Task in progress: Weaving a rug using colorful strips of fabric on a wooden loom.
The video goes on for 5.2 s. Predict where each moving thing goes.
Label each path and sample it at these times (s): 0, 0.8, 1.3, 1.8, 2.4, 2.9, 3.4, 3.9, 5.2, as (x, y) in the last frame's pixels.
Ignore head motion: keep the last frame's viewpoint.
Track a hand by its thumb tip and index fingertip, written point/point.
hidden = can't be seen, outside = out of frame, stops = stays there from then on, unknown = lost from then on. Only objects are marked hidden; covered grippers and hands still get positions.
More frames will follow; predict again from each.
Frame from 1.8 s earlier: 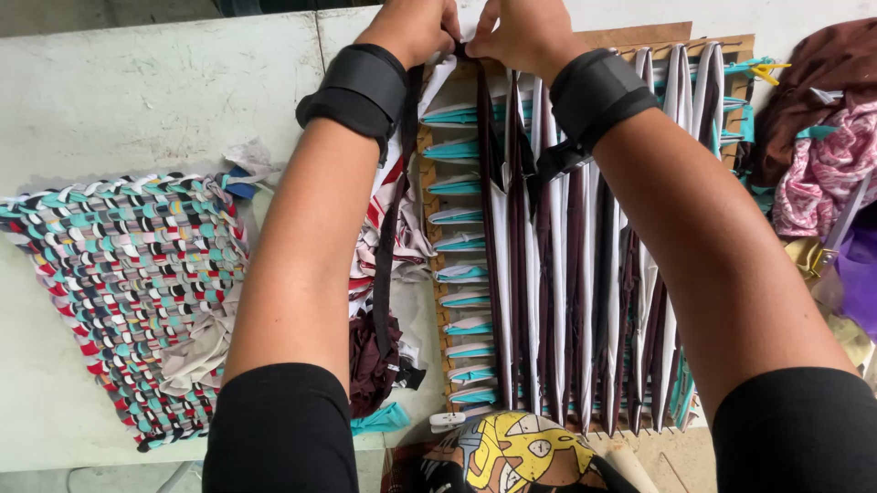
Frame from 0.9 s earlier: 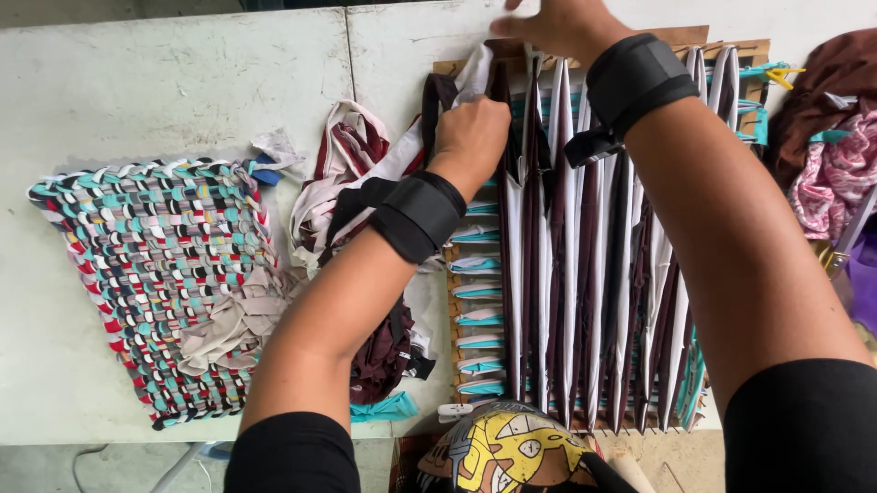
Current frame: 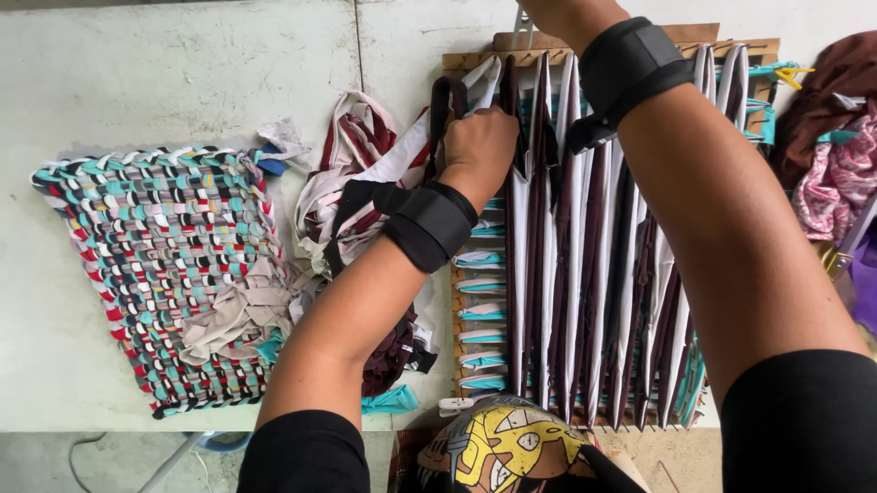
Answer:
long maroon and white fabric strip: (452, 99) (487, 85) (438, 158) (494, 371) (416, 355) (475, 404) (481, 391) (405, 363) (480, 344)
translucent white clothespin: (523, 26) (498, 73) (498, 73) hidden hidden hidden hidden hidden hidden
left hand: (491, 130)/(492, 138) (470, 89)/(470, 84) (420, 204)/(412, 203) (492, 445)/(478, 428) (238, 352)/(246, 338) (446, 412)/(445, 396) (403, 354)/(405, 356) (254, 293)/(258, 287) (288, 310)/(299, 292)
right hand: (511, 15)/(521, 8) (506, 112)/(513, 88) (513, 269)/(519, 264) (489, 367)/(484, 365) (539, 345)/(541, 342) (488, 375)/(486, 362) (571, 401)/(566, 396) (519, 400)/(521, 393) (718, 411)/(715, 433)

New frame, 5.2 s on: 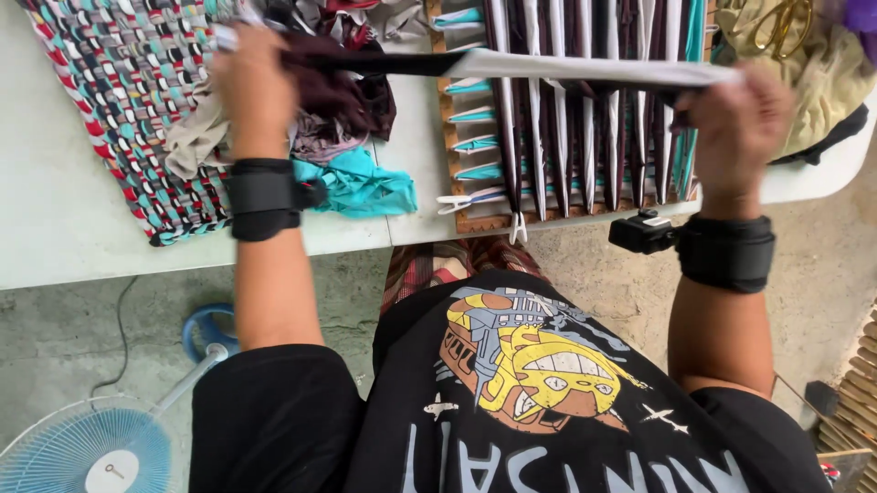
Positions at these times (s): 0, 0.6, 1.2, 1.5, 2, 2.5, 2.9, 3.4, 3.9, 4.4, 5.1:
long maroon and white fabric strip: (473, 64) (445, 251) (473, 206) (513, 168) (515, 145) (518, 185) (516, 183) (474, 188) (502, 183) (492, 182) (493, 179)
left hand: (267, 73)/(274, 46) (470, 153)/(453, 153) (486, 138)/(473, 132) (511, 171)/(511, 158) (502, 88)/(489, 82) (515, 126)/(510, 140) (486, 123)/(494, 132) (439, 117)/(439, 118) (487, 167)/(487, 179) (510, 185)/(495, 179) (499, 178)/(490, 187)
right hand: (729, 79)/(722, 112) (489, 269)/(469, 265) (502, 208)/(493, 194) (517, 133)/(513, 121) (517, 161)/(516, 164) (545, 136)/(531, 127) (535, 147)/(524, 152) (556, 142)/(554, 125) (517, 177)/(523, 179) (500, 224)/(496, 218) (497, 227)/(502, 228)

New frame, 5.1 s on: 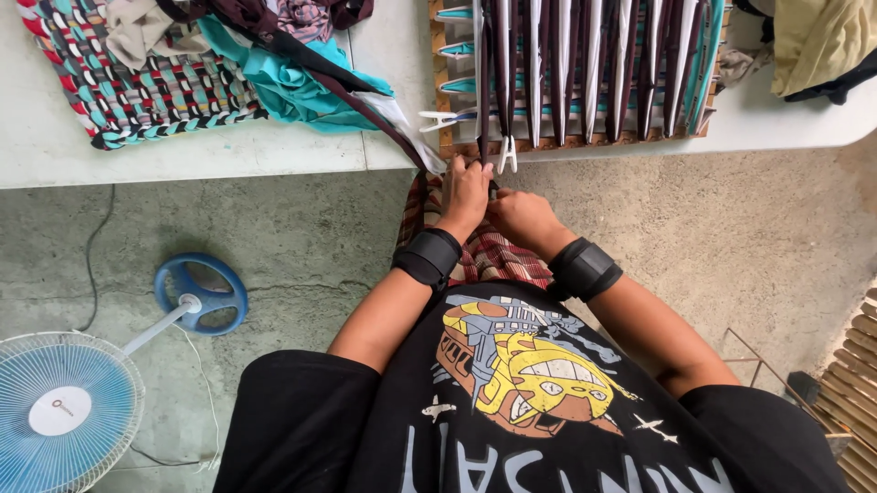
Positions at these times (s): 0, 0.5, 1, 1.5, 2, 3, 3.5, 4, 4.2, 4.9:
long maroon and white fabric strip: (485, 167) (479, 159) (474, 147) (418, 149) (418, 148) (355, 132) (422, 53) outside outside outside
white plastic clothespin: (507, 155) (508, 155) (508, 156) (509, 157) (490, 168) (482, 175) (491, 257) stops
left hand: (491, 166)/(482, 175) (479, 172)/(470, 164) (476, 140)/(464, 140) (475, 132)/(463, 133) (478, 128)/(464, 129) (304, 136)/(286, 118) unknown
right hand: (489, 217)/(494, 218) (491, 157)/(482, 151) (491, 156)/(494, 159) (494, 179)/(536, 192) (494, 185)/(517, 192) (483, 183)/(482, 150) (475, 166)/(475, 101) outside outside outside

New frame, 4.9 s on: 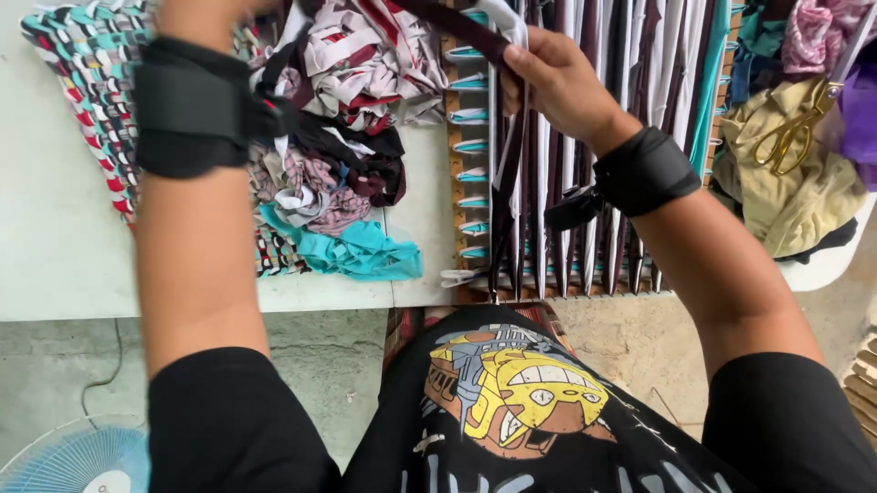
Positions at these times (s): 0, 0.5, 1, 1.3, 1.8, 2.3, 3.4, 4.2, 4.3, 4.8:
long maroon and white fabric strip: (486, 38) outside outside outside outside outside outside outside stops
left hand: (363, 35)/(360, 27) outside outside outside outside outside outside outside outside outside
right hand: (513, 47)/(505, 65) outside outside outside outside outside outside outside stops

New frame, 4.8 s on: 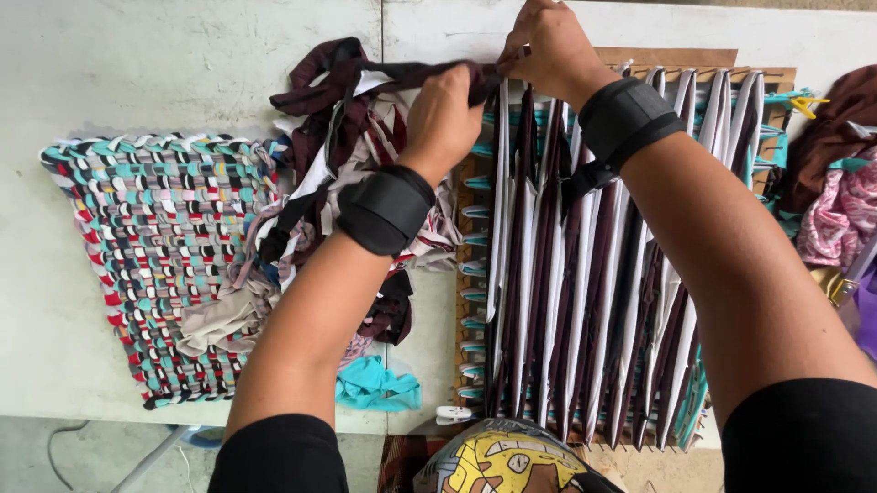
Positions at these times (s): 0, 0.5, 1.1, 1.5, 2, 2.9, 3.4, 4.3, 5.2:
long maroon and white fabric strip: (473, 79) (458, 93) (460, 97) (458, 105) (424, 228) (506, 298) (466, 305) (453, 383) (459, 329)
translucent white clothespin: (526, 59) (526, 59) (500, 58) (494, 75) (494, 75) hidden hidden hidden hidden
left hand: (482, 99)/(470, 92) (488, 128)/(471, 131) (489, 130)/(473, 135) (487, 127)/(465, 132) (499, 278)/(483, 222) (393, 289)/(403, 278) (374, 315)/(374, 314) (470, 331)/(469, 331) (423, 309)/(435, 312)
right hand: (507, 70)/(504, 54) (508, 25)/(529, 33) (498, 19)/(500, 15) (488, 37)/(523, 23) (484, 195)/(442, 217) (633, 319)/(624, 302) (596, 299)/(579, 294) (466, 433)/(461, 420) (503, 321)/(501, 323)

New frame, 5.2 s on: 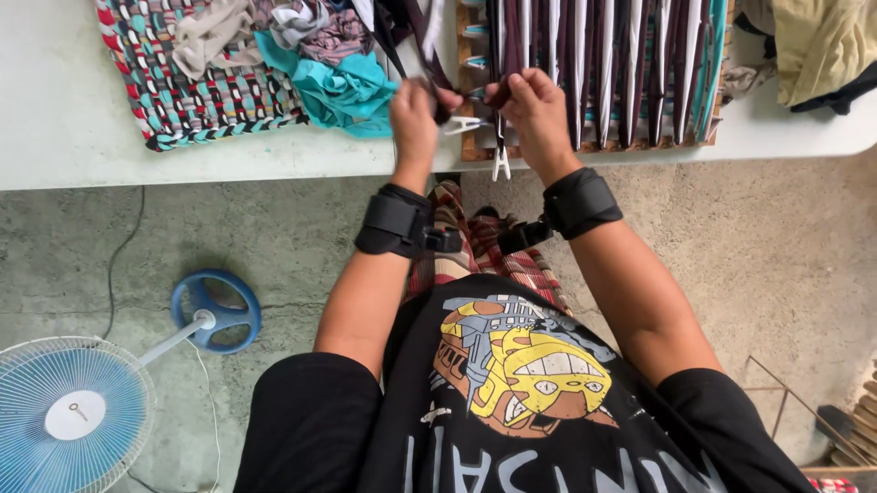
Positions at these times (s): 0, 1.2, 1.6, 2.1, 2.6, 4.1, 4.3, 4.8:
long maroon and white fabric strip: (466, 96) (510, 117) (497, 167) (452, 170) (489, 152) (487, 140) (477, 149) (472, 139)
left hand: (424, 78)/(438, 84) (492, 137)/(464, 106) (481, 125)/(464, 99) (394, 110)/(389, 122) (487, 130)/(478, 142) (491, 156)/(477, 142) (473, 165)/(473, 164) (482, 119)/(466, 115)
right hand: (515, 74)/(512, 79) (530, 119)/(529, 111) (502, 170)/(504, 148) (535, 140)/(528, 147) (491, 163)/(490, 166) (497, 149)/(492, 144) (498, 147)/(495, 139) (495, 145)/(499, 144)

